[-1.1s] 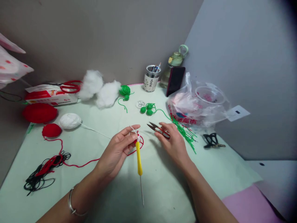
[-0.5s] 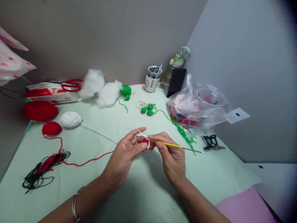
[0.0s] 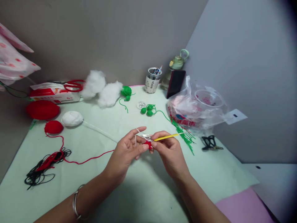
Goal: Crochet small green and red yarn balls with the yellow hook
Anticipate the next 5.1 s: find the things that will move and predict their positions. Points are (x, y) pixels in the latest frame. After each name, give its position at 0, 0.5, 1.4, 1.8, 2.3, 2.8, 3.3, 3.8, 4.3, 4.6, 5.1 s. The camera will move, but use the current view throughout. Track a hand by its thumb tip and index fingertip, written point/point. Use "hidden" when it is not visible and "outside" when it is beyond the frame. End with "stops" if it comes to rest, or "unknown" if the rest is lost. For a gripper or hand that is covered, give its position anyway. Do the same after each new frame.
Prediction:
yellow crochet hook: (166, 137) (199, 203) outside outside outside outside outside outside outside outside outside
small red and white crochet piece: (148, 145) (159, 174) outside outside outside outside outside outside outside outside outside
left hand: (151, 142)/(146, 128) (164, 169)/(151, 141) outside/(170, 206) outside/(163, 209) outside/(159, 208) outside/(156, 199) outside/(159, 202) outside/(156, 212) outside/(152, 207) outside/(154, 200) outside/(155, 204)
right hand: (150, 143)/(152, 141) (168, 177)/(159, 174) outside outside outside outside outside outside outside outside outside

